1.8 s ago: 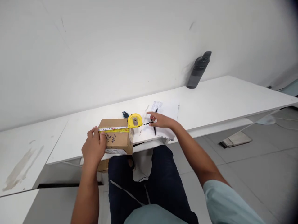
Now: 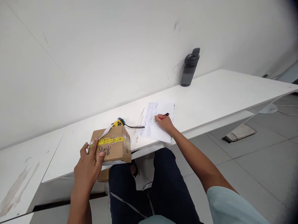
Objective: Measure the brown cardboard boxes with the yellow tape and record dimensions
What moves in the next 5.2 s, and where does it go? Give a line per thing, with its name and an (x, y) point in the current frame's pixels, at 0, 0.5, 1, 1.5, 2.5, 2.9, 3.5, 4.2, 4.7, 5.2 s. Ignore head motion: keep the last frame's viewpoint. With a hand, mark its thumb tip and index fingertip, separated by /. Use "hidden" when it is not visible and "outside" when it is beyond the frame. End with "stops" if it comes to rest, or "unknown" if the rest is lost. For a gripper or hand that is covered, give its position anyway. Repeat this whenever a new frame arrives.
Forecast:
small brown cardboard box with yellow tape: (112, 145) (112, 145) (112, 145) (112, 145) (111, 151) (110, 154) (110, 155) (110, 153) (111, 152) (113, 151)
yellow tape measure: (118, 123) (118, 123) (118, 123) (118, 123) hidden hidden (94, 121) (125, 139) (128, 143) (132, 144)
red and black pen: (162, 117) (164, 117) (164, 117) (164, 116) (154, 121) stops
left hand: (100, 149)/(95, 139) (100, 149)/(96, 140) (100, 149)/(96, 140) (100, 149)/(96, 140) (102, 151)/(98, 143) (102, 155)/(98, 145) (102, 155)/(98, 144) (102, 156)/(99, 145) (102, 154)/(99, 145) (105, 151)/(87, 143)
right hand: (155, 117)/(159, 122) (156, 116)/(159, 122) (157, 116)/(161, 122) (157, 116)/(161, 122) (139, 115)/(141, 111) (97, 129)/(110, 130) (96, 124)/(98, 114) (127, 143)/(128, 122) (129, 147)/(130, 133) (134, 146)/(136, 129)

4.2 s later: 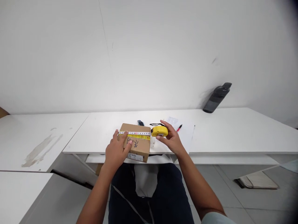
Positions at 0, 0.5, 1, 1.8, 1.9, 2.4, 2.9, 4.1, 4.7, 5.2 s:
yellow tape measure: (160, 131) (160, 136) (164, 139) (164, 137) (163, 136) (163, 135) (161, 134) (157, 138) (159, 134) (157, 130)
left hand: (129, 141)/(126, 132) (130, 140)/(126, 133) (131, 138)/(118, 127) (132, 138)/(116, 128) (132, 138)/(118, 128) (132, 137)/(120, 130) (133, 137)/(123, 131) (130, 155)/(123, 137) (121, 134)/(113, 126) (120, 132)/(118, 126)
right hand: (156, 137)/(159, 121) (156, 141)/(158, 130) (160, 142)/(163, 129) (160, 139)/(162, 131) (159, 139)/(161, 131) (160, 138)/(162, 131) (156, 137)/(160, 131) (156, 136)/(154, 133) (155, 138)/(159, 129) (152, 134)/(156, 127)

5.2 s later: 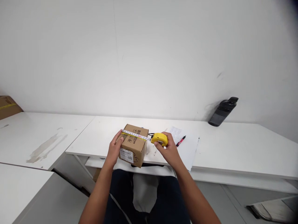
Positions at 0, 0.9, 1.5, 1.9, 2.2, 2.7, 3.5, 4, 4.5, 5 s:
small brown cardboard box with yellow tape: (134, 144) (135, 145) (142, 145) (143, 145) (144, 145) (144, 145) (142, 144) (138, 151) (133, 145) (130, 146)
yellow tape measure: (160, 139) (157, 136) (157, 147) (156, 150) (158, 153) (159, 155) (166, 135) (168, 157) (158, 157) (143, 139)
left hand: (123, 137)/(121, 131) (125, 138)/(123, 132) (129, 127)/(129, 126) (144, 125)/(140, 132) (144, 126)/(139, 129) (143, 126)/(139, 129) (121, 146)/(121, 145) (123, 161)/(125, 157) (125, 137)/(114, 131) (126, 138)/(117, 131)
right hand: (155, 142)/(159, 136) (152, 139)/(156, 134) (150, 147)/(157, 144) (150, 150)/(157, 146) (151, 153)/(161, 150) (151, 155)/(161, 153) (163, 134)/(168, 133) (166, 154)/(167, 151) (155, 154)/(158, 152) (139, 144)/(140, 138)

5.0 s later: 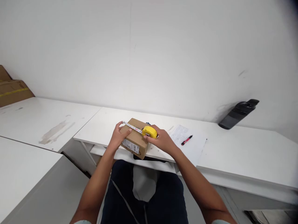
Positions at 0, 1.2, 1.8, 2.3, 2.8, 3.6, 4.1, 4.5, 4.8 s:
small brown cardboard box with yellow tape: (135, 138) (139, 136) (140, 134) stops
yellow tape measure: (149, 132) (161, 137) (155, 140) (153, 141) stops
red and black pen: (187, 140) (187, 140) (187, 140) (186, 129) (196, 139) stops
left hand: (131, 129)/(123, 122) (134, 127)/(129, 123) (134, 125)/(129, 120) stops
right hand: (145, 137)/(146, 131) (157, 141)/(158, 140) (184, 132)/(176, 129) (188, 133)/(187, 133) (189, 133)/(186, 140) (189, 136)/(187, 142) stops

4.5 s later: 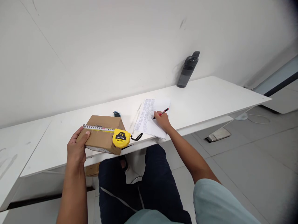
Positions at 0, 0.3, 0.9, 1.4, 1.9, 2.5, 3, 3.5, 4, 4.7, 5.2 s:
small brown cardboard box with yellow tape: (104, 134) (104, 134) (103, 137) (103, 140) (104, 138) (117, 140) (118, 137) (117, 137) stops
yellow tape measure: (121, 138) (121, 138) (124, 139) (122, 141) (127, 141) (129, 146) (127, 150) (128, 145) (133, 138) (133, 135) (132, 134)
red and black pen: (162, 113) (161, 113) (160, 116) (147, 121) (147, 121) (147, 121) (147, 121) (147, 121) (147, 121) (150, 119) (150, 113)
left hand: (90, 131)/(84, 127) (90, 131)/(84, 127) (89, 134)/(84, 129) (87, 136)/(85, 130) (87, 137)/(83, 132) (102, 132)/(100, 124) (108, 119)/(106, 124) (109, 120)/(107, 124) (109, 118)/(106, 123) stops
right hand: (155, 112)/(154, 119) (155, 112)/(155, 119) (153, 114)/(152, 119) (131, 141)/(120, 131) (126, 146)/(122, 136) (127, 149)/(130, 134) (127, 155)/(128, 141) (125, 150)/(129, 139) (155, 123)/(144, 119) (153, 113)/(150, 113) (155, 115)/(153, 113)

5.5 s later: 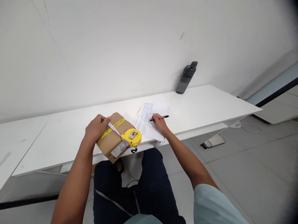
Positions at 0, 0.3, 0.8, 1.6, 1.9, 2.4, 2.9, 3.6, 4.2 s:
yellow tape measure: (132, 137) (131, 137) (133, 137) (132, 137) (132, 137) (132, 137) (133, 137) (135, 138) (119, 148)
red and black pen: (160, 118) (159, 120) (158, 120) (159, 120) (159, 120) (159, 119) (160, 119) (149, 124) (149, 124)
right hand: (153, 114)/(151, 120) (151, 116)/(151, 123) (151, 118)/(151, 124) (152, 118)/(152, 124) (152, 118)/(152, 124) (153, 118)/(152, 124) (153, 118)/(153, 125) (146, 123)/(144, 120) (124, 154)/(116, 144)

